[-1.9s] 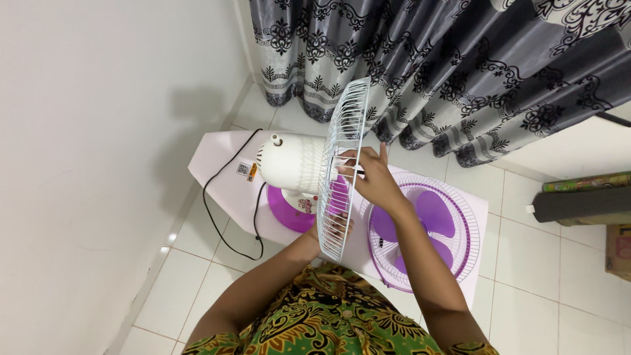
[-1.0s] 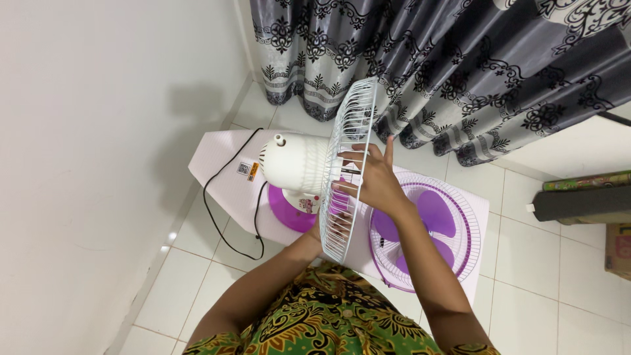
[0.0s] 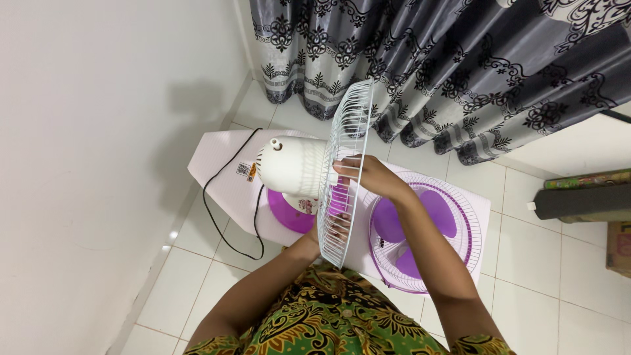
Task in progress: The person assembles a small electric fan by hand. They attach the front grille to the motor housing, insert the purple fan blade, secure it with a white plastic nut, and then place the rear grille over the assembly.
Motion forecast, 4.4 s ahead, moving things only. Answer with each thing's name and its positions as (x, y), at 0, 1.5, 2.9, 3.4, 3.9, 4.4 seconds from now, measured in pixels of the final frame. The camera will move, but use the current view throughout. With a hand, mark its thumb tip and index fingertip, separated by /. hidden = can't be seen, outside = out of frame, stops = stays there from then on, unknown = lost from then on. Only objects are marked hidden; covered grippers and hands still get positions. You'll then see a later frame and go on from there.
white wire fan grille: (340, 173) (344, 175) (348, 168) (357, 166) (353, 168) (346, 168)
white fan motor housing on purple base: (292, 166) (292, 166) (291, 156) (300, 155) (298, 156) (293, 155)
left hand: (334, 199)/(344, 215) (337, 199)/(344, 217) (379, 204)/(360, 139) (369, 195)/(373, 138) (359, 197)/(362, 147) (351, 190)/(351, 146)
right hand: (337, 168)/(340, 177) (338, 176)/(345, 179) (346, 179)/(342, 157) (349, 176)/(347, 159) (347, 180)/(349, 160) (340, 183)/(347, 163)

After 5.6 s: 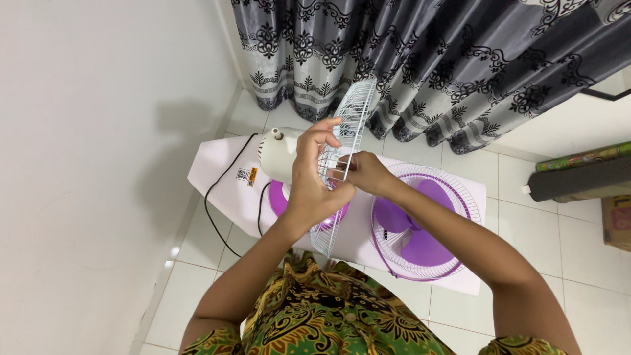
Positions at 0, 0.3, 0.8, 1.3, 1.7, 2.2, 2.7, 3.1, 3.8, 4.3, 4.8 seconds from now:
white fan motor housing on purple base: (283, 156) (284, 156) (284, 155) (281, 156) (284, 156) (287, 157) (289, 154) (289, 155) (291, 155) (293, 150) (294, 148)
left hand: (345, 179)/(333, 143) (345, 180)/(333, 145) (348, 180)/(334, 145) (345, 183)/(330, 146) (349, 187)/(335, 149) (352, 187)/(338, 154) (352, 194)/(340, 160) (352, 200)/(349, 154) (345, 216)/(342, 150) (334, 208)/(337, 154) (337, 204)/(339, 161)
right hand: (333, 178)/(342, 175) (334, 177)/(340, 166) (332, 177)/(339, 165) (331, 168)/(337, 171) (334, 172)/(339, 157) (334, 180)/(339, 159) (335, 177)/(341, 163) (335, 179)/(341, 159) (332, 182)/(343, 164) stops

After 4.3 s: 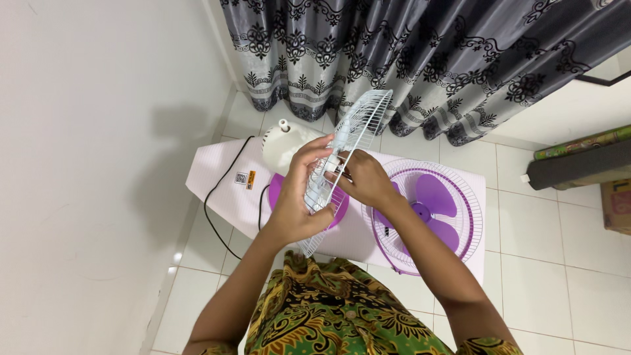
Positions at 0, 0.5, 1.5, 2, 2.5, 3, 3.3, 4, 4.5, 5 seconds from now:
white wire fan grille: (333, 170) (332, 168) (366, 153) stops
purple fan blade: (420, 212) (420, 212) (420, 212) (420, 212) (412, 214) (410, 211) (446, 197) (473, 211) (466, 210) (458, 204)
white plastic nut: (333, 164) (333, 163) (351, 157) stops
white fan motor housing on purple base: (287, 149) (287, 147) (304, 142) stops
left hand: (330, 206)/(330, 151) (333, 201)/(332, 158) (349, 199)/(339, 161) (422, 240)/(426, 230) (377, 223)/(375, 228) (376, 218)/(375, 216) (392, 202)/(395, 195) (456, 243)/(458, 185) (457, 240)/(449, 182) (454, 231)/(430, 179)
right hand: (328, 177)/(338, 160) (329, 175)/(341, 162) (409, 163)/(405, 153) (437, 209)/(437, 206) (402, 229)/(411, 204) (401, 223)/(407, 200) (432, 204)/(438, 190) (476, 234)/(455, 194) (478, 224)/(446, 198) (456, 221)/(450, 203)

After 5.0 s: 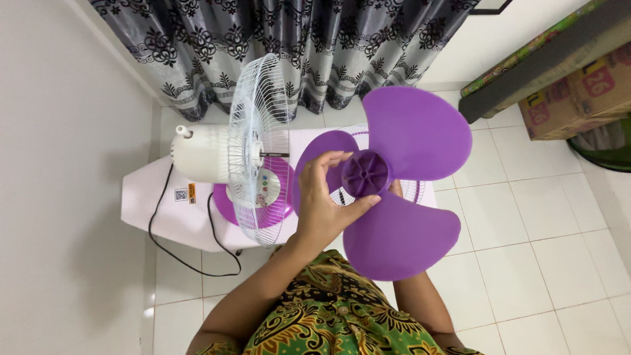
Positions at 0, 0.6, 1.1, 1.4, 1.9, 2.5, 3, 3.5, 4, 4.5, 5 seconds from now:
white wire fan grille: (257, 151) (257, 151) (257, 151) (255, 161) (274, 164) (283, 161) (282, 163) (287, 164) (303, 159) (326, 154) (329, 153)
purple fan blade: (367, 175) (351, 161) (311, 155) (309, 159) (320, 163) (313, 162) (312, 163) (299, 164) (298, 163) (314, 155) (317, 153)
white fan motor housing on purple base: (205, 153) (205, 153) (205, 153) (205, 153) (211, 168) (218, 165) (215, 167) (222, 169) stops
left hand: (377, 198)/(340, 154) (356, 216)/(346, 171) (272, 181)/(234, 127) (286, 193)/(249, 139) (299, 201)/(263, 146) (300, 202)/(269, 147) (294, 204)/(267, 150) (298, 208)/(265, 153) (311, 209)/(273, 154) (334, 206)/(294, 151) (333, 205)/(289, 151)
right hand: (383, 184)/(379, 165) (347, 166)/(350, 136) (319, 166)/(315, 143) (322, 168)/(320, 142) (331, 175)/(328, 156) (321, 185)/(319, 151) (321, 178)/(316, 145) (318, 168)/(312, 148) (312, 179)/(310, 148) (330, 169)/(326, 153) (338, 158)/(332, 151)

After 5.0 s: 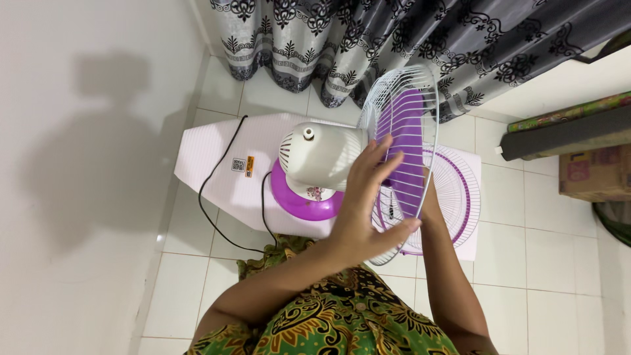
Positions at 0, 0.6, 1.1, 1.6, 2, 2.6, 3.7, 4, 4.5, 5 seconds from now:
white wire fan grille: (396, 162) (392, 162) (386, 162) (381, 162) (381, 160) (383, 160) (397, 164) stops
purple fan blade: (402, 162) (398, 162) (403, 160) (413, 164) (402, 159) (406, 161) (404, 164) (405, 165) (402, 167) (384, 142)
white fan motor housing on purple base: (319, 156) (323, 153) (325, 150) (330, 153) (323, 155) (325, 159) (339, 160) (346, 162) stops
left hand: (418, 221)/(398, 156) (386, 147)/(389, 103) (439, 174)/(425, 157) (433, 169)/(420, 159) (430, 166)/(420, 156) (432, 160)/(425, 157) (317, 141)/(316, 129) (319, 146)/(319, 136) (318, 173)/(315, 156) (388, 237)/(390, 242)
right hand: (402, 169)/(396, 160) (393, 180)/(393, 164) (401, 164)/(397, 145) (412, 155)/(405, 141) (421, 152)/(398, 145) (391, 158)/(390, 144) (402, 170)/(390, 172) (403, 171)/(393, 175) (396, 170)/(390, 176) (380, 148)/(374, 155)

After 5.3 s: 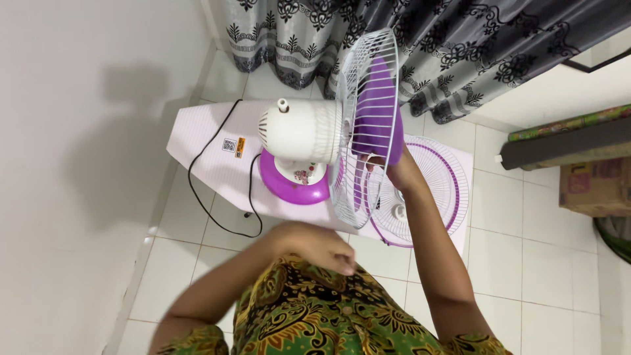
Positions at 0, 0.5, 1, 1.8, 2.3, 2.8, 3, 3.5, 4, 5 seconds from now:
white wire fan grille: (364, 131) (363, 135) (375, 150) (364, 150) (368, 156) (364, 156) (363, 156) (362, 158) stops
purple fan blade: (374, 133) (377, 137) (386, 149) (435, 167) (432, 174) (423, 172) (416, 173) (400, 173) (397, 168) (391, 168)
white fan motor housing on purple base: (298, 130) (293, 131) (307, 140) (304, 147) (307, 147) (302, 146) (302, 146) (301, 148) stops
left hand: (350, 274)/(348, 271) (394, 187)/(390, 154) (408, 204)/(401, 175) (399, 197)/(393, 177) (400, 205)/(397, 185) (397, 204)/(395, 184) (397, 204)/(394, 184) (395, 204)/(393, 183) (395, 207)/(393, 187) (398, 211)/(398, 190)
right hand: (373, 138)/(363, 140) (372, 138)/(366, 130) (384, 154)/(386, 128) (435, 160)/(433, 142) (461, 168)/(422, 160) (459, 169)/(423, 161) (434, 189)/(420, 166) (410, 184)/(398, 167) (408, 175)/(386, 164) (380, 175)/(388, 168)

